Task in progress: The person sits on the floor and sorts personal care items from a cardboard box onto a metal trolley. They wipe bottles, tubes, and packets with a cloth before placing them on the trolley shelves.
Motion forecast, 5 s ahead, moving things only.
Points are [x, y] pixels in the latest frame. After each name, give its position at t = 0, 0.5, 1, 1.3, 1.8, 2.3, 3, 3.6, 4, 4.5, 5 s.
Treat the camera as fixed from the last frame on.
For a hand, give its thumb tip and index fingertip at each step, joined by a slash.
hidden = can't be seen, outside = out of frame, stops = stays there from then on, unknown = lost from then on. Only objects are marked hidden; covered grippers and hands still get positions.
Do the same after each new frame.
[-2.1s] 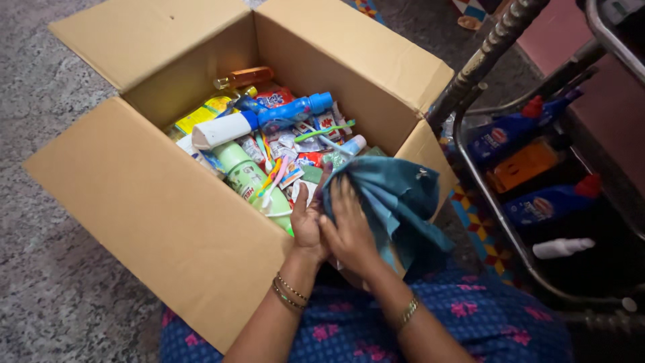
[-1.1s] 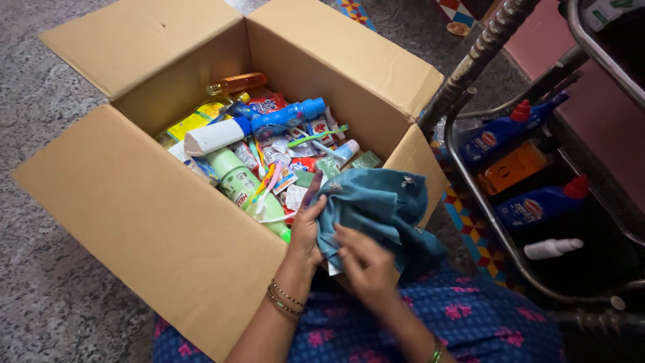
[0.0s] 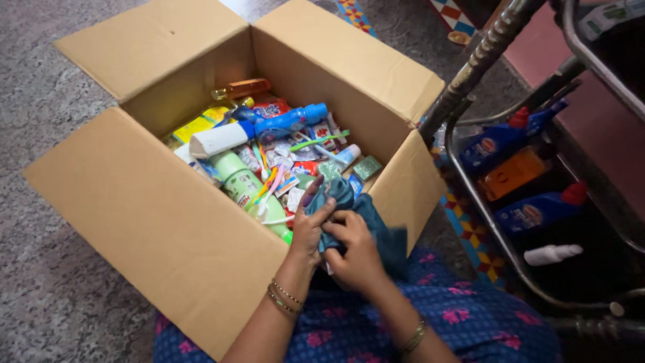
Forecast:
white toothpaste tube: [329, 267] [329, 269] hidden hidden hidden hidden [331, 225] [364, 220] [369, 253] [375, 227] [335, 215]
teal cloth: [361, 222] [353, 240] [361, 234] [352, 234] [349, 227] [338, 240] [352, 264] [413, 213] [383, 231] [391, 253] [370, 264]
left hand: [333, 202]/[323, 176] [333, 210]/[320, 175] [329, 210]/[335, 190] [313, 200]/[321, 175] [309, 197]/[313, 175] [302, 193]/[321, 192] [311, 193]/[323, 186] [373, 236]/[358, 217] [376, 262]/[370, 240] [383, 234]/[373, 220] [320, 194]/[325, 183]
right hand: [333, 248]/[323, 227] [391, 241]/[384, 237] [320, 231]/[325, 204] [325, 244]/[320, 222] [320, 243]/[317, 223] [320, 238]/[327, 205] [343, 247]/[347, 240] [437, 204]/[426, 200] [386, 240]/[388, 228] [412, 245]/[397, 229] [378, 267]/[374, 244]

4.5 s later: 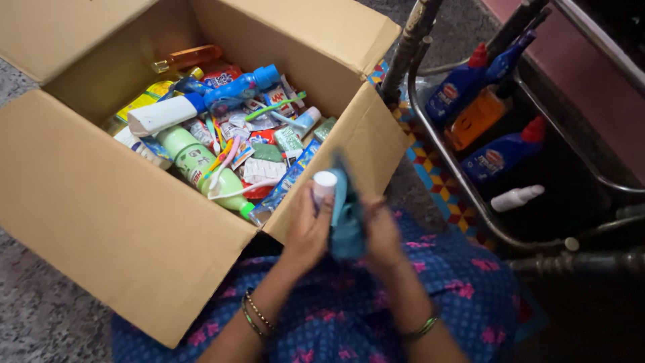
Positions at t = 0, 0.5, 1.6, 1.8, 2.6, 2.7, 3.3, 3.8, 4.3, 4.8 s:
white toothpaste tube: [324, 189] [280, 179] [320, 207] [331, 211] [426, 166] [445, 149] outside outside outside outside
teal cloth: [346, 214] [326, 227] [398, 215] stops
left hand: [329, 195]/[323, 182] [256, 158]/[266, 147] [341, 221]/[338, 209] [347, 226]/[348, 180] [327, 148]/[342, 125] [338, 133]/[354, 113] [473, 28]/[516, 19] [444, 39]/[477, 36] [442, 34]/[480, 39] [416, 81]/[448, 82]
right hand: [363, 203]/[350, 189] [332, 229]/[326, 207] [347, 213]/[347, 192] [347, 228]/[339, 199] [411, 182]/[423, 179] [425, 176]/[437, 171] [539, 49]/[542, 37] [566, 9]/outside outside outside

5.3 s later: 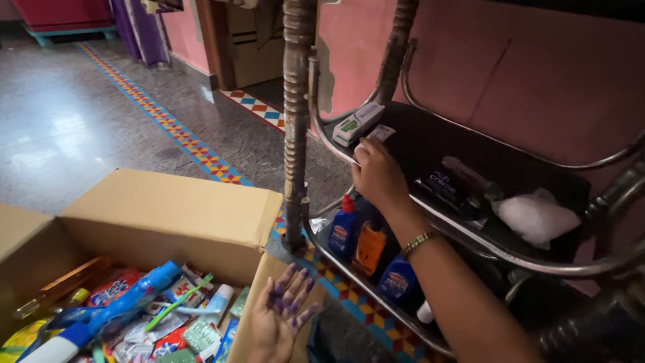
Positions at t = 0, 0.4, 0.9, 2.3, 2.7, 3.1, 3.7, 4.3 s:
blue and silver-purple sachet strips: [228, 339] [228, 339] [228, 339] [229, 350] [223, 343] outside outside outside
left hand: [269, 279]/[294, 266] [223, 319]/[244, 301] outside/[149, 348] outside/[133, 358] outside/[137, 352] outside/[136, 351] [156, 360]/[163, 348] outside/[175, 353]
right hand: [353, 161]/[356, 151] [285, 306]/[278, 288] outside outside outside outside outside/[165, 360] outside/[165, 348]

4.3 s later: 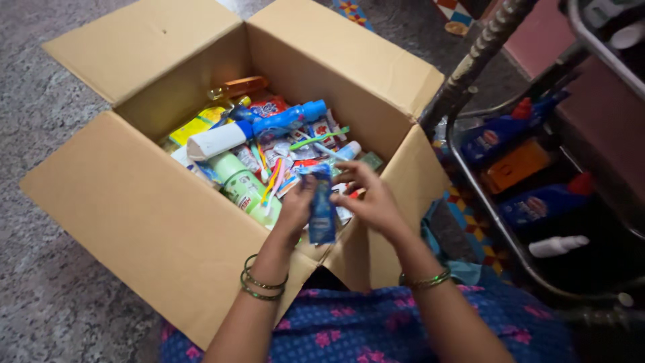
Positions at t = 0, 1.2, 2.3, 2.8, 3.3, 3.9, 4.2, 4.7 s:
teal cloth: [448, 254] [448, 254] [371, 200] [366, 183] [379, 188] [367, 203] [368, 206] [378, 200]
blue and silver-purple sachet strips: [322, 205] [342, 266] [343, 297] [345, 280] [345, 266] [340, 280] [342, 279] [340, 263]
left hand: [309, 175]/[323, 179] [336, 221]/[353, 213] [322, 206]/[340, 204] [308, 195]/[336, 194] [329, 206]/[340, 197] [329, 210]/[337, 198] [339, 221]/[343, 205] [329, 221]/[334, 206]
right hand: [331, 199]/[337, 168] [405, 322]/[373, 292] [336, 247]/[330, 207] [340, 214]/[338, 198] [353, 200]/[354, 174] [349, 241]/[352, 220] [356, 244]/[389, 204] [370, 227]/[373, 223]

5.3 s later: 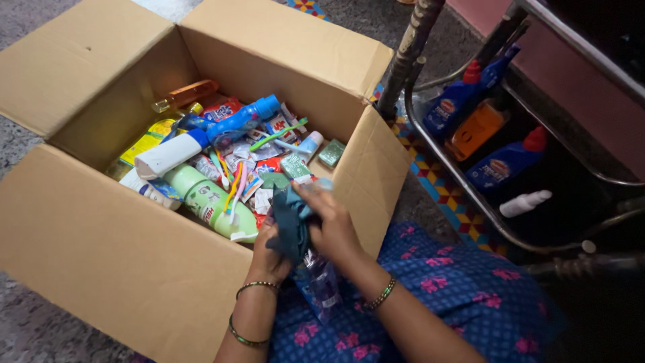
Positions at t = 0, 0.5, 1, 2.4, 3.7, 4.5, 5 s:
teal cloth: [292, 220] [287, 222] [280, 216] hidden [302, 240] [310, 243] [331, 207]
blue and silver-purple sachet strips: [319, 274] [301, 197] [307, 270] [301, 269] [290, 229] [290, 224] [295, 240]
left hand: [288, 211]/[289, 197] [287, 217]/[286, 200] [264, 205]/[281, 198] [226, 210]/[266, 178] [216, 216]/[266, 179] [221, 212]/[273, 180] [251, 205]/[277, 183]
right hand: [313, 220]/[293, 185] [289, 271]/[290, 250] [288, 224]/[274, 204] [276, 205]/[269, 187] [311, 262]/[297, 248] [318, 266]/[302, 249] [335, 214]/[333, 193]

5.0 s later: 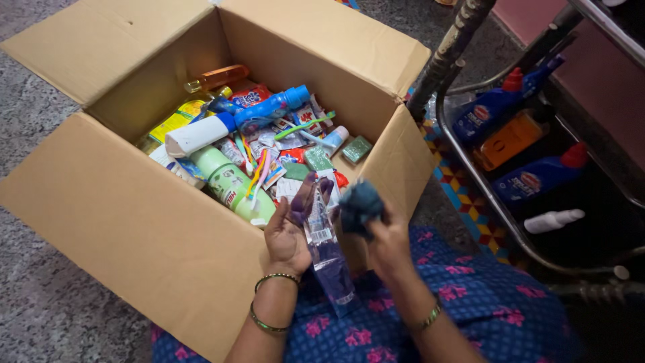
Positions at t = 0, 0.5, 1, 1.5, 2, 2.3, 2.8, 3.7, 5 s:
teal cloth: [360, 208] [328, 229] [333, 285] [353, 195] [330, 192] [318, 217] [320, 205] [303, 224] [344, 221]
blue and silver-purple sachet strips: [321, 237] [327, 250] [311, 230] [348, 241] [336, 256] [326, 234] [326, 232] [325, 209] [333, 247]
left hand: [282, 197]/[309, 178] [310, 204]/[309, 174] [289, 201]/[286, 177] [298, 198]/[328, 175] [281, 192]/[328, 182] [267, 199]/[323, 184] [269, 199]/[320, 181] [260, 205]/[311, 186] [320, 213]/[318, 177]
right hand: [364, 215]/[363, 194] [328, 238]/[324, 215] [341, 294]/[329, 272] [353, 208]/[351, 184] [343, 209]/[344, 177] [329, 240]/[323, 218] [331, 225]/[319, 204] [319, 247]/[308, 230] [338, 218]/[328, 210]

